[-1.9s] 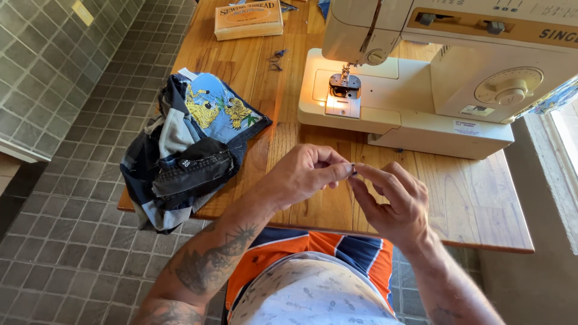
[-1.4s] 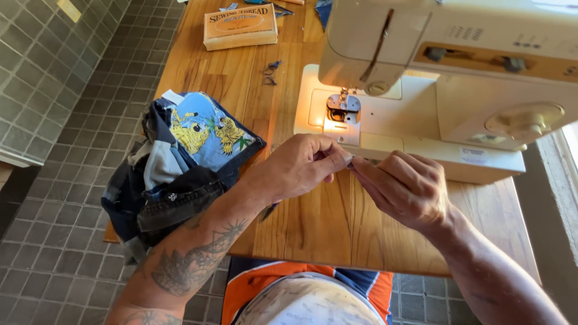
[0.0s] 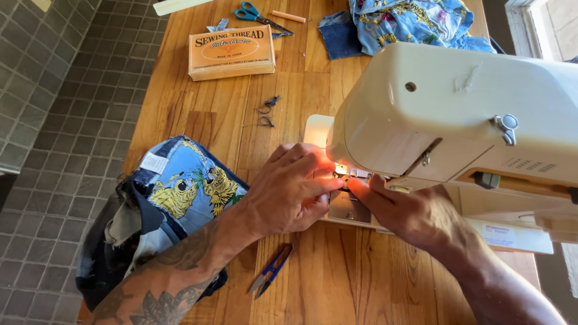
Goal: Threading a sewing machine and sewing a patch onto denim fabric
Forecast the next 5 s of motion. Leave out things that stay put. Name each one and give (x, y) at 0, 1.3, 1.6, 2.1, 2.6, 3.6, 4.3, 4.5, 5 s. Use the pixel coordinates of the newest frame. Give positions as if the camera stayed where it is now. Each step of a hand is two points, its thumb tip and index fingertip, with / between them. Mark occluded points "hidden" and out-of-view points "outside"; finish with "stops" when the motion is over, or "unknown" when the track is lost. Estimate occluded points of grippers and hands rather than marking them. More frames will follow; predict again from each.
left hand: (328, 194)/(341, 181) (315, 193)/(332, 175) (315, 191)/(332, 176) (315, 190)/(335, 177) (319, 189)/(337, 178) (344, 210)/(338, 202) (339, 205)/(333, 197) (330, 197)/(321, 190) (326, 161)/(320, 164)
right hand: (381, 184)/(353, 189) (361, 204)/(360, 196) (357, 203)/(357, 199) (374, 201)/(369, 200) (349, 203)/(347, 204) (322, 323)/(303, 311) (370, 199)/(346, 187) stops

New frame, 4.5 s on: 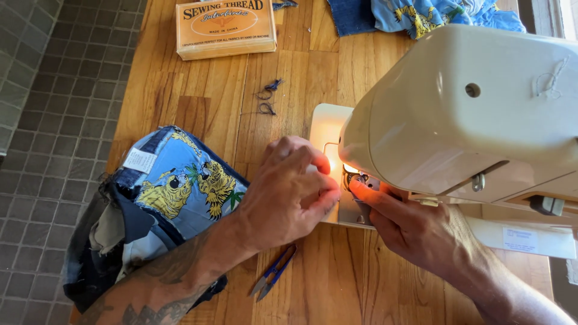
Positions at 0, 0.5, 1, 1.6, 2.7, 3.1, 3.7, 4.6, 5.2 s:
left hand: (339, 198)/(329, 190) (335, 157)/(328, 160) (329, 144)/(323, 153) (369, 139)/(342, 135) (251, 158)/(381, 149) (272, 155)/(357, 145) (374, 120)/(378, 118) (333, 125)/(323, 125) (288, 137)/(280, 135)
right hand: (381, 202)/(355, 187) (383, 201)/(355, 187) (381, 204)/(355, 185) (380, 205)/(355, 185) (382, 204)/(355, 185) (386, 208)/(356, 188) (395, 205)/(365, 187) (378, 202)/(357, 179) (390, 205)/(360, 186)

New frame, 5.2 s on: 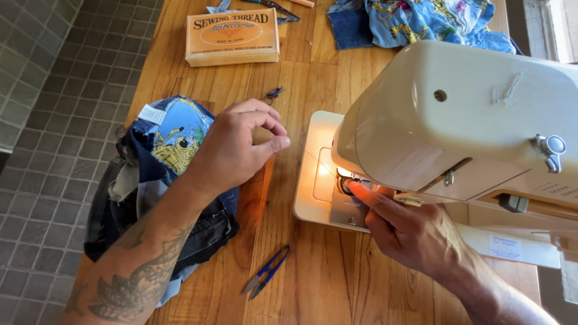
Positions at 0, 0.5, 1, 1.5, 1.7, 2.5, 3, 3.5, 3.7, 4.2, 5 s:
left hand: (287, 141)/(280, 138) (331, 181)/(329, 166) (336, 179)/(321, 170) (320, 166)/(333, 159) (330, 163)/(334, 164) (331, 166)/(310, 166) (331, 182)/(317, 161) (351, 214)/(333, 188) (346, 210)/(340, 187) (328, 191)/(335, 192) (322, 191)/(332, 191)
right hand: (382, 209)/(354, 190) (376, 208)/(355, 192) (375, 208)/(354, 191) (371, 210)/(352, 192) (372, 209)/(351, 192) (375, 208)/(350, 182) (384, 195)/(369, 188) (353, 197)/(352, 215) (367, 197)/(391, 232) (371, 195)/(390, 218) (387, 185)/(392, 202)

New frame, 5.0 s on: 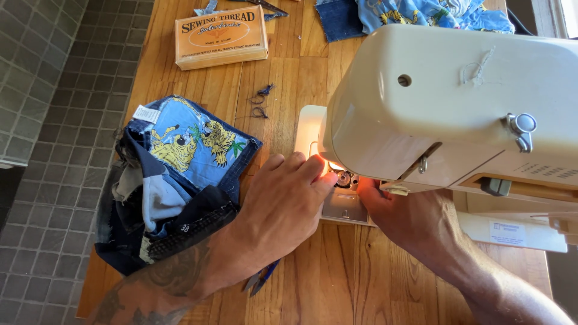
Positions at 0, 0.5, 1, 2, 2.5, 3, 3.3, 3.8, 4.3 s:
left hand: (313, 187)/(323, 186) (319, 190)/(331, 188) (323, 187)/(336, 180) (326, 181)/(331, 180) (335, 185)/(343, 180) (324, 171)/(337, 161) (326, 183)/(330, 182) (325, 180)/(345, 167) (316, 177)/(338, 165)
right hand: (378, 177)/(384, 194) (370, 179)/(372, 171) (374, 179)/(390, 216) (353, 170)/(363, 209) (352, 175)/(382, 200) (347, 176)/(359, 195) (351, 177)/(376, 199) (361, 190)/(355, 191) (383, 189)/(353, 176)

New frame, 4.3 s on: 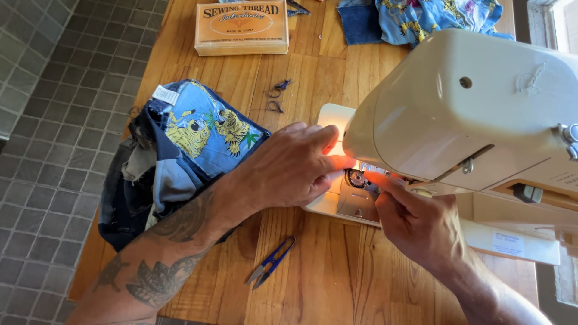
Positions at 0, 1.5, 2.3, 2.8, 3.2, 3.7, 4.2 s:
left hand: (330, 174)/(354, 164) (330, 169)/(325, 164) (328, 164)/(318, 157) (327, 156)/(313, 148) (314, 129)/(307, 127) (350, 161)/(312, 134) (341, 153)/(311, 131)
right hand: (397, 191)/(368, 176) (382, 193)/(357, 176) (393, 198)/(362, 189) (378, 189)/(362, 183) (376, 190)/(357, 180) (384, 207)/(366, 207) (376, 213)/(362, 205)

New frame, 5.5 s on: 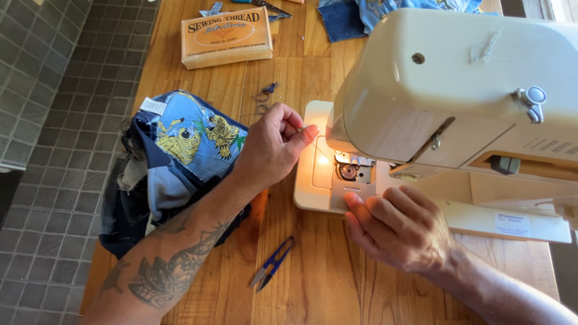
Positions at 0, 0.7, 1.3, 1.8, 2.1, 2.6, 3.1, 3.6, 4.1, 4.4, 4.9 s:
metal bobbin cover slide plate: (349, 196) (348, 184) (349, 179) (355, 184) (355, 184) (355, 184) (355, 184) (355, 184) (355, 184) hidden hidden
thin dark upper sewing thread: hidden hidden hidden hidden hidden hidden hidden outside outside outside (526, 274)
left hand: (316, 130)/(300, 130) (330, 149)/(298, 131) (326, 143)/(299, 131) (295, 137)/(267, 129) (272, 219)/(258, 202) (350, 181)/(344, 162) outside outside outside outside (560, 267)/(550, 258)
right hand: (349, 210)/(352, 199) (353, 196)/(349, 184) (351, 191)/(358, 194) (366, 193)/(366, 196) (379, 210)/(379, 216) (402, 207)/(403, 201) outside outside outside outside (490, 266)/outside

